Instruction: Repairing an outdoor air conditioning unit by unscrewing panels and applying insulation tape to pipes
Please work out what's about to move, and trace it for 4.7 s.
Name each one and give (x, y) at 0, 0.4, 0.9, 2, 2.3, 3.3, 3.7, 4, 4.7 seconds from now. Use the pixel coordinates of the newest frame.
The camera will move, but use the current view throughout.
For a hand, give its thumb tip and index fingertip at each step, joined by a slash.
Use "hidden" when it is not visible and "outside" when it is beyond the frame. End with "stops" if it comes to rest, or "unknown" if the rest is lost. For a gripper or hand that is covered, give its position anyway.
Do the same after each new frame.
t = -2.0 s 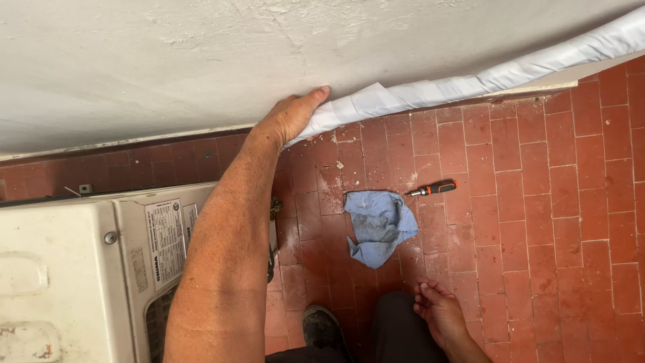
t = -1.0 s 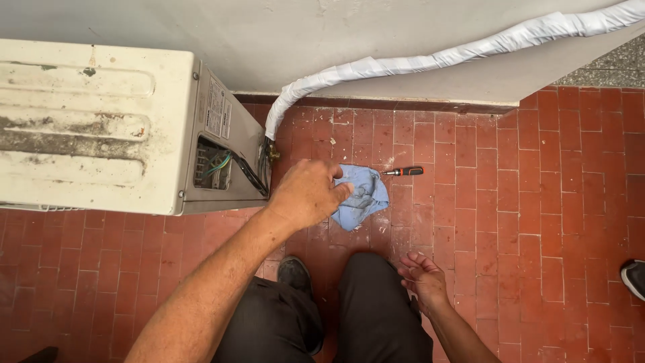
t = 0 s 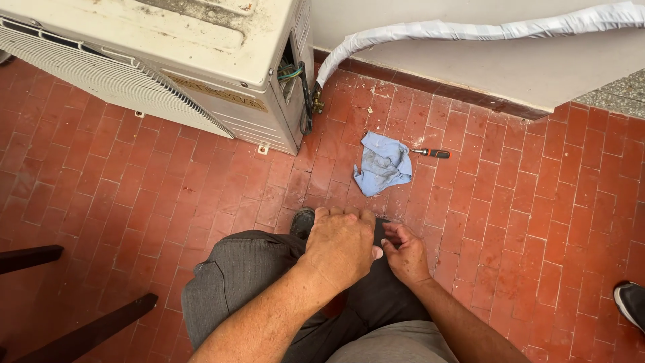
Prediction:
cream plastic valve cover: hidden hidden hidden outside hidden (414, 117) (416, 130) (387, 156) (427, 171)
left hand: (375, 250)/(360, 219) (373, 246)/(356, 219) (380, 207)/(377, 194) (412, 135)/(390, 132) (408, 133)/(383, 135) (378, 125)/(385, 119) (393, 134)/(402, 122) (404, 133)/(412, 121) (421, 166)/(434, 158)
right hand: (383, 241)/(383, 226) (382, 250)/(389, 241) (429, 119)/(437, 98) unknown

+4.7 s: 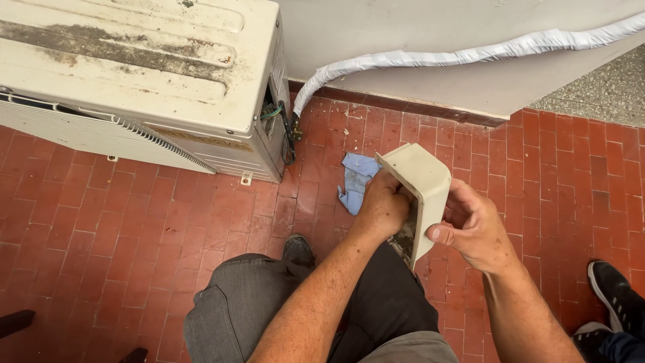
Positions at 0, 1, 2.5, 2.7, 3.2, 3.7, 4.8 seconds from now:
cream plastic valve cover: (415, 197) (395, 189) (316, 140) (313, 139) (307, 138) stops
left hand: (408, 189)/(419, 181) (367, 173)/(369, 158) (281, 240)/(268, 216) (298, 219)/(290, 200) (319, 190)/(300, 185) (315, 203)/(300, 190) (311, 153)/(294, 167)
right hand: (418, 235)/(427, 181) (416, 201)/(383, 160) (325, 147)/(316, 143) (322, 146)/(313, 142) (314, 143)/(311, 133) (306, 143)/(312, 133) (306, 143)/(312, 130)

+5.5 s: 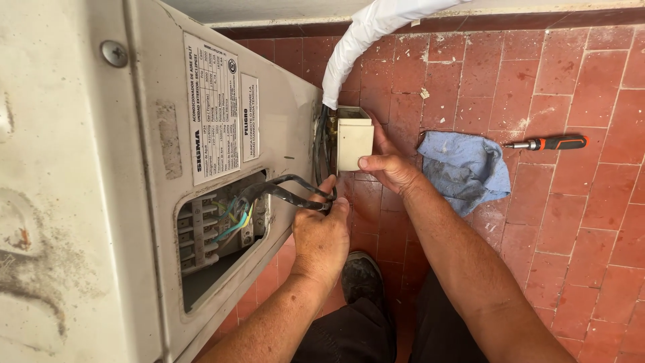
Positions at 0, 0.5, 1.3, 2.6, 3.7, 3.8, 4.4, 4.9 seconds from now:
cream plastic valve cover: (353, 141) (349, 141) (346, 113) (337, 129) (338, 130) stops
black and orange screwdriver: (549, 143) (549, 143) (549, 143) (549, 143) (549, 143) (549, 143) (553, 142) (520, 151)
pair of black electrical cables: (312, 200) (303, 180) (325, 169) (337, 192) (328, 207) stops
small metal screw: hidden hidden hidden hidden hidden hidden (424, 213) (422, 188)
left hand: (344, 201)/(340, 187) (343, 166)/(351, 169) (383, 134)/(393, 131) (365, 226)/(338, 191) (356, 253)/(365, 253) (359, 252)/(370, 253) (436, 191)/(440, 188) (422, 164)/(427, 164)
right hand: (358, 164)/(365, 109) (358, 172)/(361, 111) (348, 157)/(356, 111) (334, 121)/(362, 108) (358, 130)/(368, 124) (384, 138)/(396, 124) (550, 159)/(563, 142) (507, 163)/(518, 147)

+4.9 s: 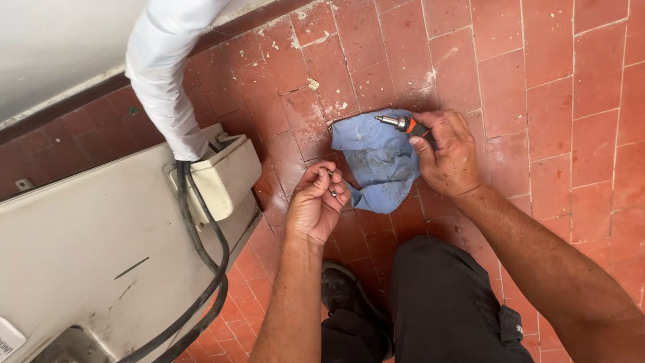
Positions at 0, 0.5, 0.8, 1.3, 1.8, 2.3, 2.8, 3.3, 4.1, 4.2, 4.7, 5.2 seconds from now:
black and orange screwdriver: (409, 126) (381, 174) (373, 176) (356, 188) (271, 226) (233, 236) (226, 231) (223, 228) (227, 220) (228, 218) (224, 217) (261, 192)
small metal screw: (331, 172) (338, 171) (333, 170) (322, 174) (245, 209) (211, 220) (204, 220) (204, 219) (200, 218) (200, 218) (198, 220) (194, 218)
small metal screw: (334, 194) (333, 188) (332, 188) (299, 206) (265, 225) hidden hidden hidden hidden hidden hidden hidden
left hand: (324, 169)/(330, 166) (332, 173)/(327, 165) (330, 173)/(324, 165) (320, 179)/(315, 172) (242, 217)/(242, 206) (206, 229)/(215, 217) (204, 224)/(212, 228) (205, 222)/(211, 225) (224, 203)/(240, 198) (226, 201)/(242, 193) (229, 200)/(249, 179) (222, 204)/(248, 175)
right hand: (409, 136)/(413, 115) (384, 181)/(382, 164) (376, 183)/(374, 166) (364, 192)/(357, 177) (287, 227)/(279, 210) (251, 234)/(240, 218) (246, 231)/(236, 215) (244, 226)/(232, 213) (244, 222)/(233, 208) (243, 221)/(232, 208) (240, 221)/(224, 204) (274, 199)/(268, 185)

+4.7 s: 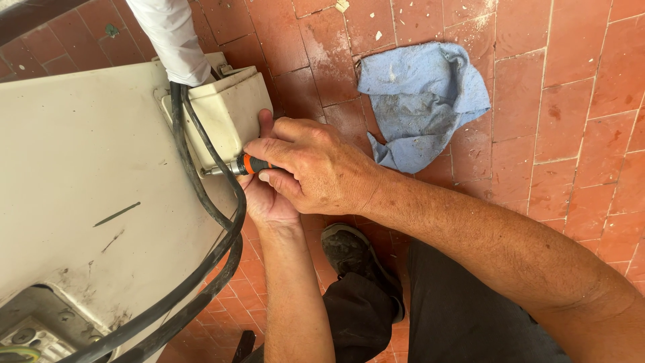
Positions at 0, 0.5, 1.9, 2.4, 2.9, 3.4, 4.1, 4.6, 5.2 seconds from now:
black and orange screwdriver: (247, 163) (292, 137) (263, 113) (325, 170) (312, 155) (314, 159) hidden hidden hidden
small metal screw: hidden hidden hidden (282, 161) (285, 159) (287, 163) hidden hidden (200, 163)
left hand: (241, 151)/(266, 127) (232, 156)/(264, 123) (226, 147)/(246, 125) (223, 155)/(253, 133) (224, 156)/(258, 132) (221, 156)/(258, 132) (217, 156)/(257, 128) (217, 153)/(251, 127) (225, 153)/(253, 127)
right hand: (261, 173)/(242, 151) (301, 150)/(294, 132) (248, 135)/(256, 101) (324, 175)/(318, 155) (321, 157)/(308, 144) (324, 161)/(310, 147) (333, 179)/(278, 165) (319, 170)/(277, 152) (271, 180)/(222, 175)

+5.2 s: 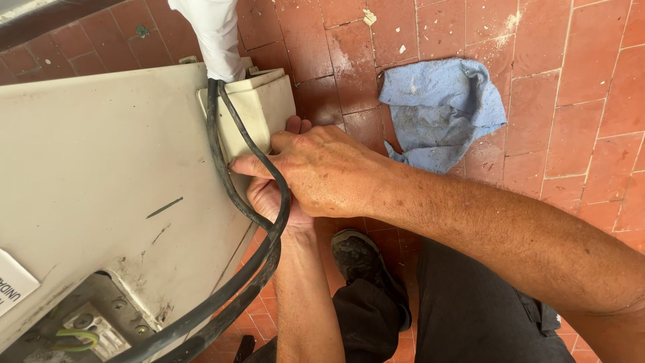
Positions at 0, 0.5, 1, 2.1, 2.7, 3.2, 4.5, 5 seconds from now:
black and orange screwdriver: hidden hidden (253, 165) (285, 166) (279, 168) (270, 168) (266, 175) (269, 170)
left hand: (246, 157)/(274, 133) (272, 155)/(289, 137) (273, 158)/(288, 139) (274, 155)/(285, 134) (271, 156)/(282, 126) stops
right hand: (295, 186)/(249, 179) (295, 185)/(249, 179) (287, 176)/(261, 151) (285, 173)/(279, 150) (287, 177)/(282, 154) (278, 165)/(287, 176) (279, 183)/(284, 164) (272, 171)/(285, 175)

